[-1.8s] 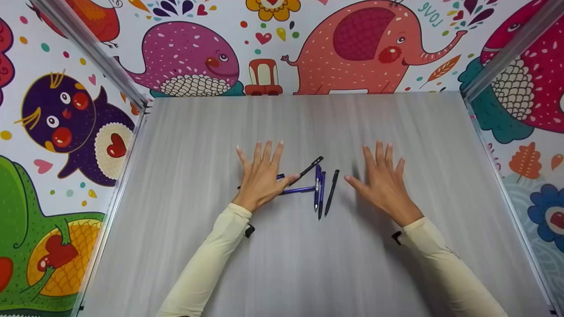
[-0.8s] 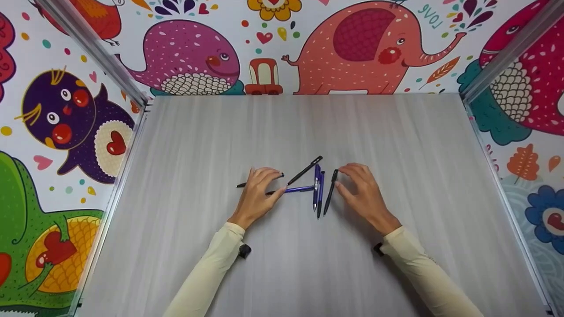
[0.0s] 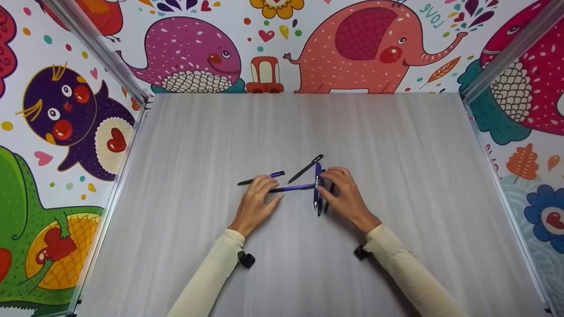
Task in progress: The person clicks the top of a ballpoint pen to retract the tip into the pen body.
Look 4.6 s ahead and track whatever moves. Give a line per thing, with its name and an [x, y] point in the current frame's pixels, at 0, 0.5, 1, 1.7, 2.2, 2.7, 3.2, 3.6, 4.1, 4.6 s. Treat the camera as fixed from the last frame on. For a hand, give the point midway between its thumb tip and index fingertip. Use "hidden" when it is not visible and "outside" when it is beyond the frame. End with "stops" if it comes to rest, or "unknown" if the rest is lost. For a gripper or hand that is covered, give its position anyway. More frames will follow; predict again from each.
blue ballpoint pen: [293, 188] [293, 188] [293, 188] [294, 190] [301, 187] [312, 188] [320, 188] [322, 188] stops
left hand: [281, 195] [282, 198] [282, 196] [285, 194] [293, 193] [302, 195] [311, 198] [315, 200] [320, 202] [323, 205]
right hand: [319, 186] [312, 188] [309, 190] [308, 193] [318, 189] [329, 188] [335, 185] [335, 183] [329, 183] [325, 184]

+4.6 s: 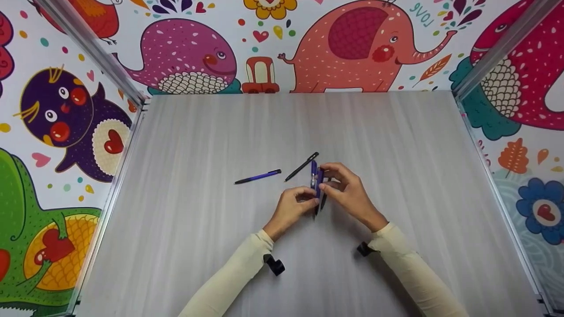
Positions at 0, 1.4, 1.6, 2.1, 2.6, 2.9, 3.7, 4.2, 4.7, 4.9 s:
blue ballpoint pen: [319, 188] [320, 190] [320, 190] [320, 190] [318, 191] [320, 192] [317, 186] [312, 180] [313, 170] [313, 165]
left hand: [319, 202] [322, 203] [322, 202] [322, 202] [319, 202] [318, 204] [306, 200] [301, 188] [301, 176] [300, 173]
right hand: [320, 180] [320, 180] [319, 180] [320, 179] [320, 179] [327, 177] [335, 178] [334, 178] [336, 171] [335, 167]

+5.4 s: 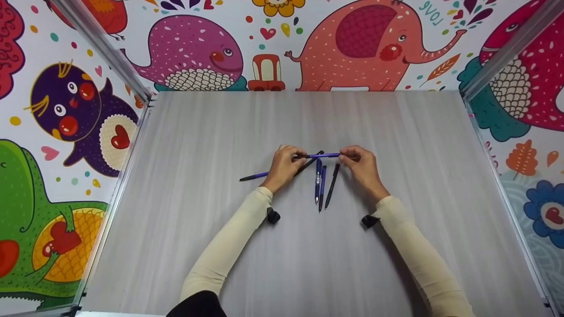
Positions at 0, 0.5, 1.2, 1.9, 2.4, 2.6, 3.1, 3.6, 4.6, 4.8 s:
black ballpoint pen: [307, 165] [307, 165] [307, 165] [307, 165] [307, 165] [307, 165] [308, 165] [311, 167] [323, 179] [324, 180]
left hand: [306, 161] [307, 156] [306, 154] [305, 161] [305, 170] [305, 171] [305, 171] [307, 174] [321, 188] [323, 190]
right hand: [340, 158] [340, 155] [340, 153] [332, 160] [325, 160] [324, 160] [324, 161] [328, 164] [332, 168] [332, 169]

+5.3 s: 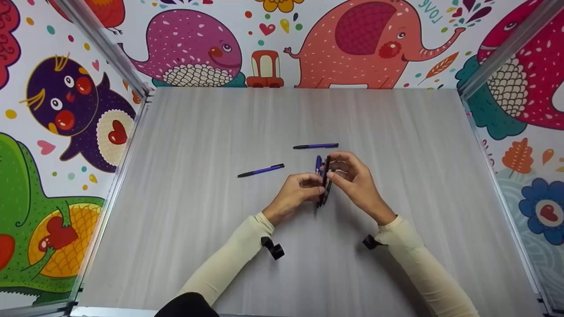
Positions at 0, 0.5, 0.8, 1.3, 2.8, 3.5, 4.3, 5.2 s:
black ballpoint pen: [324, 180] [327, 185] [328, 185] [328, 185] [327, 177] [335, 175] [343, 178] [360, 186]
left hand: [325, 191] [327, 195] [327, 195] [329, 195] [327, 186] [323, 186] [329, 184] [345, 191]
right hand: [328, 169] [328, 174] [329, 175] [329, 174] [342, 163] [354, 169] [365, 180] [381, 189]

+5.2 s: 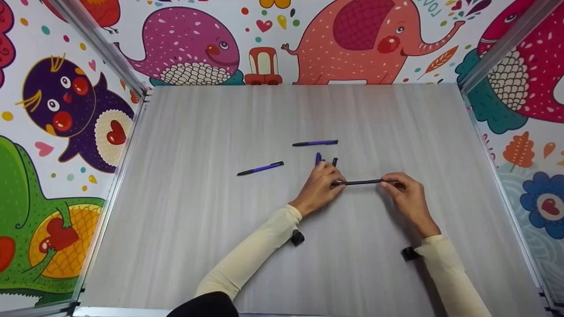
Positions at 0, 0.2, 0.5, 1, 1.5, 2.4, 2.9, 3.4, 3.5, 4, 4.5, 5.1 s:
black ballpoint pen: [335, 162] [335, 162] [335, 162] [335, 162] [335, 162] [335, 162] [334, 181] [335, 180] [335, 180] [333, 183] [332, 183] [329, 194]
left hand: [345, 188] [347, 190] [349, 192] [350, 194] [350, 195] [329, 190] [329, 193] [328, 194] [328, 193] [329, 192] [330, 190] [335, 192]
right hand: [381, 185] [383, 186] [384, 187] [385, 189] [386, 189] [358, 177] [344, 170] [343, 172] [345, 173] [350, 170] [351, 162] [344, 160]

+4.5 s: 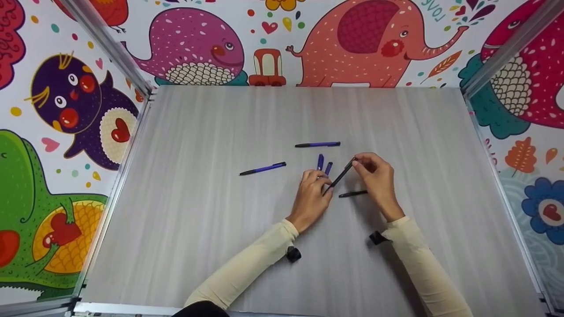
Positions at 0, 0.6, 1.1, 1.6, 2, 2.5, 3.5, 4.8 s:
black ballpoint pen: [339, 177] [340, 179] [334, 182] [328, 185] [326, 185] [326, 185] [327, 186] [342, 179]
right hand: [354, 164] [347, 161] [339, 165] [336, 169] [335, 170] [335, 170] [335, 171] [365, 170]

